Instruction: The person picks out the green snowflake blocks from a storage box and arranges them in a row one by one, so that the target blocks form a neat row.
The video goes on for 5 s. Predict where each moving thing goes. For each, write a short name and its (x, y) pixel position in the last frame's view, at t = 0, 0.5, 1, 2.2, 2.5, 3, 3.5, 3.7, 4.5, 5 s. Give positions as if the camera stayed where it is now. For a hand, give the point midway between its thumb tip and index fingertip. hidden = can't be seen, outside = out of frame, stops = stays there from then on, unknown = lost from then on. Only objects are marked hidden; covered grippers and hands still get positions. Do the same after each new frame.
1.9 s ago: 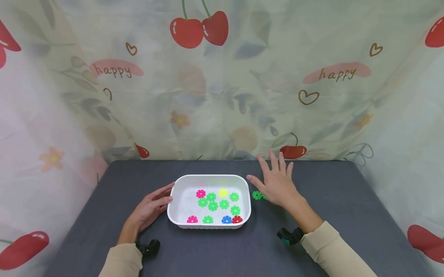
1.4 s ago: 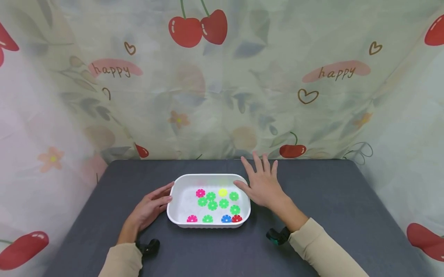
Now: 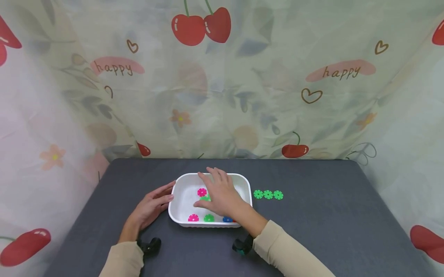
green snowflake block: (203, 199) (203, 199) (203, 200) (200, 199) (199, 194) (209, 185) (221, 180) (225, 181) (242, 180) (256, 178)
right hand: (197, 187) (194, 192) (201, 196) (200, 196) (199, 191) (209, 183) (220, 177) (224, 177) (241, 175) (255, 173)

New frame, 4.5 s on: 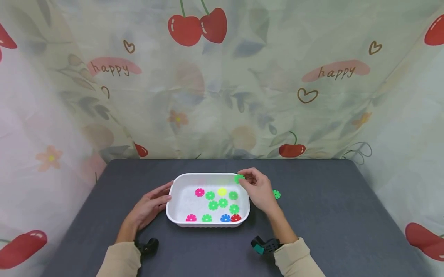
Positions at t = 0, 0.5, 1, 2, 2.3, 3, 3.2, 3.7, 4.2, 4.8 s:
green snowflake block: (239, 179) (253, 177) (267, 178) (286, 190) (285, 193) stops
right hand: (238, 175) (252, 173) (264, 174) (285, 185) (284, 188) (286, 185) (288, 179) (283, 172) (271, 168) (251, 168)

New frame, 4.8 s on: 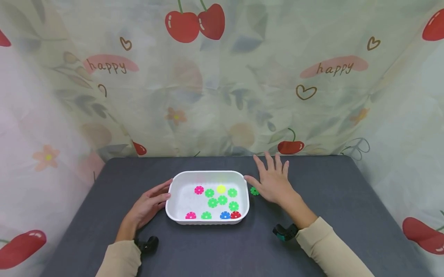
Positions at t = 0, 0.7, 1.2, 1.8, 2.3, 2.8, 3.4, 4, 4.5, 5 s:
green snowflake block: (206, 216) (206, 216) (206, 216) (206, 216) (206, 216) (204, 215) (203, 213) (203, 207) (203, 193) (208, 182)
right hand: (250, 165) (226, 169) (211, 178) (200, 190) (199, 202) (203, 208) (203, 209) (204, 207) (201, 191) (207, 179)

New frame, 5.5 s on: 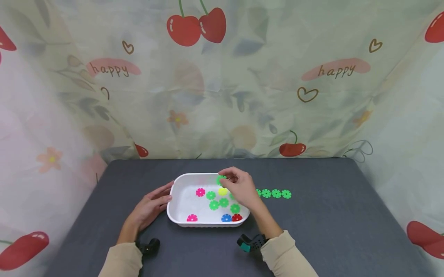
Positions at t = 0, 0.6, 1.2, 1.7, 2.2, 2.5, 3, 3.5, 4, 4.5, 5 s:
green snowflake block: (221, 180) (235, 178) (251, 179) (265, 181) (278, 186) (286, 188) (295, 192) stops
right hand: (220, 176) (234, 173) (250, 172) (263, 174) (277, 179) (284, 181) (292, 186) (294, 187) (296, 182) (291, 171) (278, 166)

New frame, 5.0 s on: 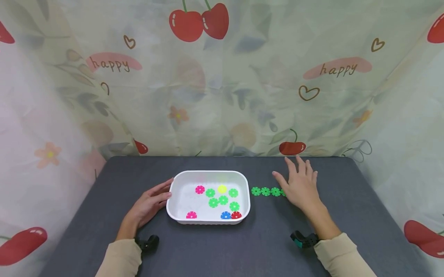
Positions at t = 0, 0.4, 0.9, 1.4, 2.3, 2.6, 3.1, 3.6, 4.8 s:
right hand: (278, 164) (267, 165) (251, 168) (233, 173) (209, 180) (200, 182) (196, 182) (199, 184) (205, 192)

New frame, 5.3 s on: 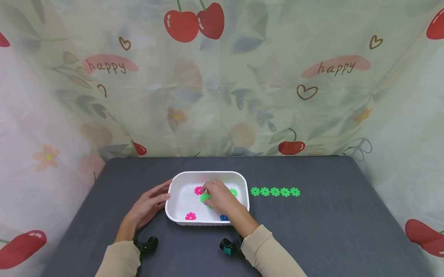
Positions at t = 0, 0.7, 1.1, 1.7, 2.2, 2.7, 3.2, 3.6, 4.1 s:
green snowflake block: (205, 198) (202, 190) (206, 182) (222, 181) (236, 179) (250, 177) (266, 177) (279, 179) (293, 180)
right hand: (203, 195) (201, 189) (204, 180) (219, 179) (234, 175) (248, 174) (264, 173) (277, 174) (290, 175)

